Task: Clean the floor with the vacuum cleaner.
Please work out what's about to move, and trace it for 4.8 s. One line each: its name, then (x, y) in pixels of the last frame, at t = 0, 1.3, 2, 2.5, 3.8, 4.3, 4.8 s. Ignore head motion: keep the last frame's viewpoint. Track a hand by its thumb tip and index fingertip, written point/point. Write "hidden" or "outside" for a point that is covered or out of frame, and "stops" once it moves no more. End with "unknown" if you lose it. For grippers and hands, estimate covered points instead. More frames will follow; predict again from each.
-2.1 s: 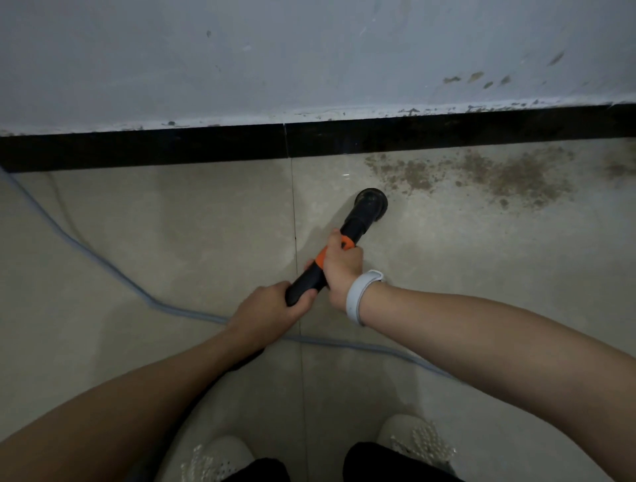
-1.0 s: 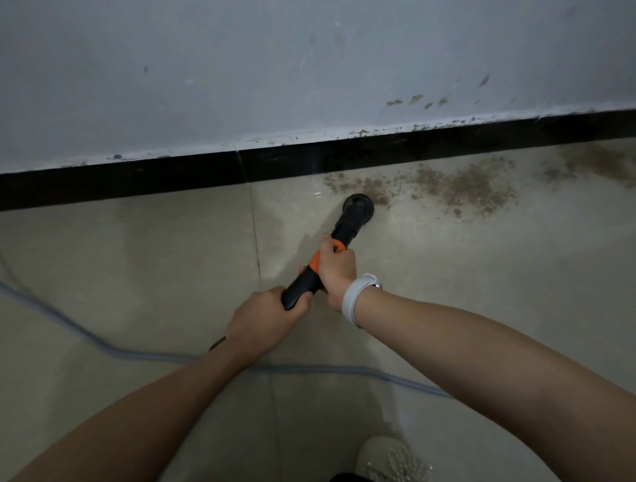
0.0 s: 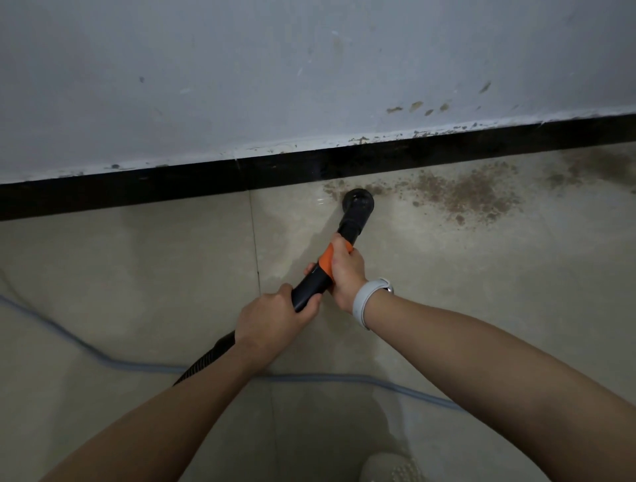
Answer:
black and orange vacuum hose handle with round brush nozzle: (327, 261) (264, 254) (338, 248) (348, 234) (449, 356) (338, 309) (388, 327)
left hand: (315, 293)/(289, 301) (257, 286)/(234, 300) (330, 278)/(307, 293) (336, 259)/(310, 272) (431, 382)/(400, 371) (320, 335)/(297, 343) (368, 352)/(343, 354)
right hand: (328, 238)/(328, 250) (267, 229)/(267, 243) (346, 228)/(343, 241) (348, 211)/(346, 225) (457, 332)/(446, 338) (340, 284)/(341, 305) (402, 300)/(391, 315)

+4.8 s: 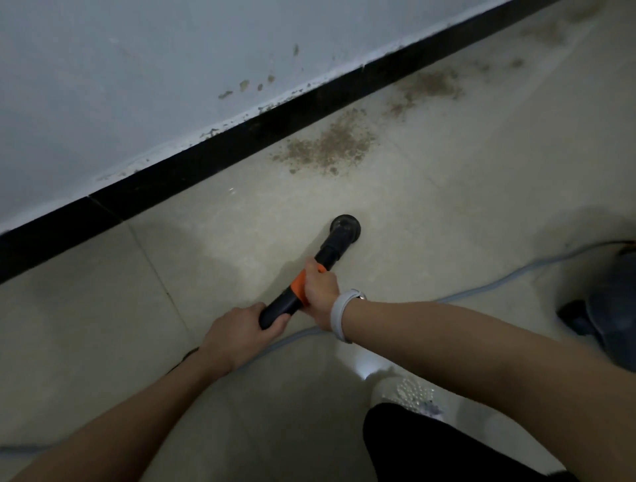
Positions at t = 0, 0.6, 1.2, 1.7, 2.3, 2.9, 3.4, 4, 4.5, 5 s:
black and orange vacuum hose handle with round brush nozzle: (299, 285) (385, 215) (343, 229) (333, 218) (255, 227) (247, 221) (272, 199) (296, 178) (319, 154) (327, 144)
left hand: (285, 314)/(267, 326) (378, 233)/(353, 246) (337, 246)/(315, 262) (327, 236)/(309, 261) (255, 253)/(251, 279) (255, 243)/(256, 269) (278, 218)/(278, 244) (301, 193)/(298, 221) (324, 167)/(320, 195) (332, 157)/(326, 186)
right hand: (303, 258)/(304, 275) (391, 198)/(386, 211) (343, 209)/(339, 226) (330, 198)/(333, 214) (251, 208)/(258, 216) (235, 199)/(243, 209) (266, 178)/(272, 188) (289, 158)/(295, 170) (313, 139)/(316, 153) (320, 127)/(323, 143)

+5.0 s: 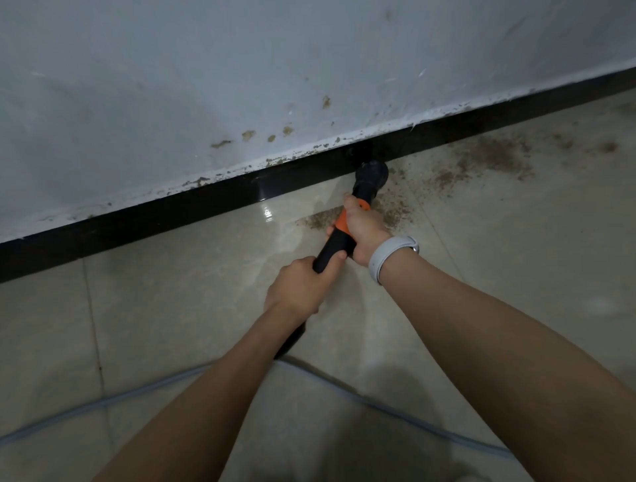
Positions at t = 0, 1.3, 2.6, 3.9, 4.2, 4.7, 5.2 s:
black and orange vacuum hose handle with round brush nozzle: (343, 223) (271, 291) (289, 280) (294, 261) (331, 261) (382, 301) (355, 277)
left hand: (343, 249)/(327, 280) (267, 320)/(260, 364) (284, 306)/(278, 348) (293, 285)/(285, 323) (328, 286)/(314, 324) (374, 330)/(349, 358) (339, 306)/(320, 332)
right hand: (341, 196)/(341, 214) (275, 256)/(289, 267) (291, 244)/(302, 258) (298, 224)/(307, 240) (335, 228)/(340, 246) (392, 273)/(386, 288) (354, 250)/(362, 258)

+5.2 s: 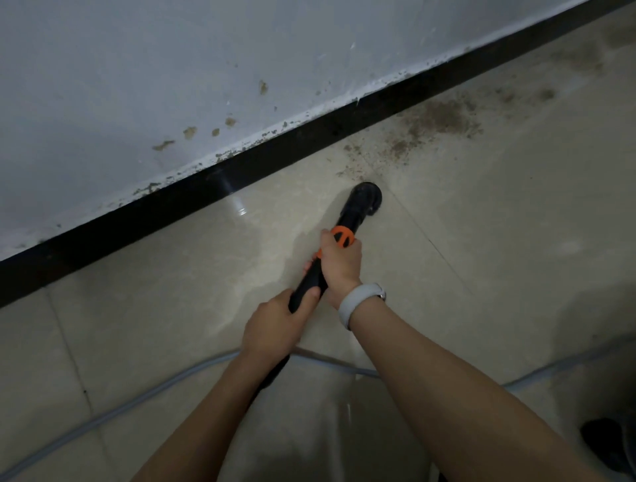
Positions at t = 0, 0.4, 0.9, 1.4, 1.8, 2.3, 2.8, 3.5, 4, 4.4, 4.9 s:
black and orange vacuum hose handle with round brush nozzle: (324, 255) (267, 235) (339, 232) (337, 246) (345, 270) (305, 234) (323, 220) (311, 252) (329, 193) (338, 211) (335, 280)
left hand: (311, 285)/(299, 314) (256, 277)/(251, 307) (326, 274)/(305, 295) (303, 310)/(288, 311) (305, 341)/(292, 341) (279, 314)/(269, 321) (288, 300)/(277, 300) (257, 330)/(251, 328) (292, 260)/(283, 272) (297, 279)/(282, 297) (264, 345)/(254, 348)
right hand: (319, 230)/(329, 237) (251, 216)/(266, 220) (327, 218)/(327, 228) (326, 223)/(330, 232) (326, 252)/(331, 261) (287, 226)/(297, 232) (302, 211)/(310, 218) (290, 240)/(298, 248) (309, 185)/(315, 191) (317, 202)/(323, 211) (318, 263)/(321, 272)

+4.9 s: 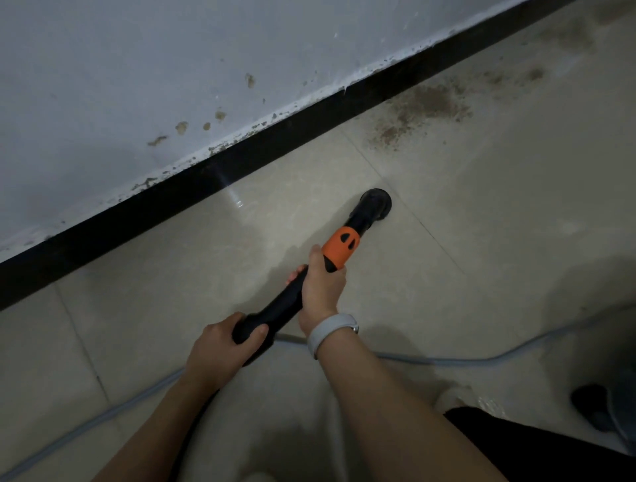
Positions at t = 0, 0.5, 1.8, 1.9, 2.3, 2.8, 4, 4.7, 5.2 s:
black and orange vacuum hose handle with round brush nozzle: (328, 262) (390, 276) hidden hidden hidden hidden outside (567, 95) (472, 162)
left hand: (263, 325)/(255, 330) (317, 322)/(304, 319) unknown
right hand: (312, 248)/(315, 256) (373, 265)/(376, 268) unknown

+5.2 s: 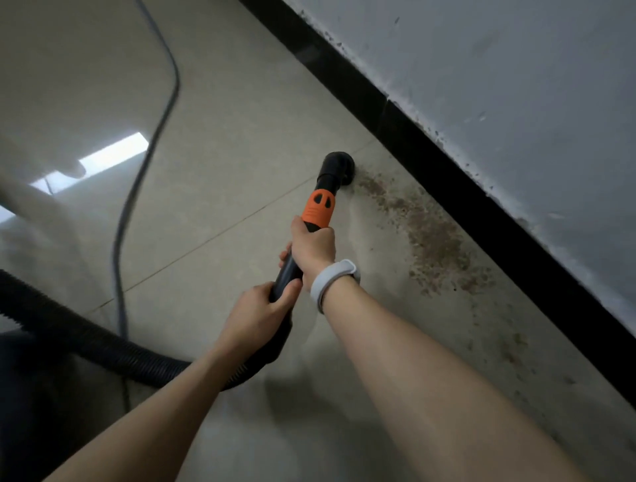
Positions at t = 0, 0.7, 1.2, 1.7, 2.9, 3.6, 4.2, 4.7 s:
black and orange vacuum hose handle with round brush nozzle: (311, 227) (315, 279) (324, 277) (319, 246) (335, 303) (309, 212) (336, 237) (315, 203)
left hand: (297, 280)/(288, 309) (302, 330)/(294, 354) (313, 323)/(309, 353) (305, 283)/(300, 313) (305, 342)/(282, 374) (290, 232)/(285, 281) (312, 261)/(298, 302) (297, 227)/(295, 278)
right hand: (293, 222)/(300, 234) (297, 268)/(303, 278) (305, 265)/(313, 278) (312, 220)/(312, 241) (356, 269)/(344, 282) (317, 177)/(319, 194) (348, 209)/(344, 219) (320, 175)/(317, 189)

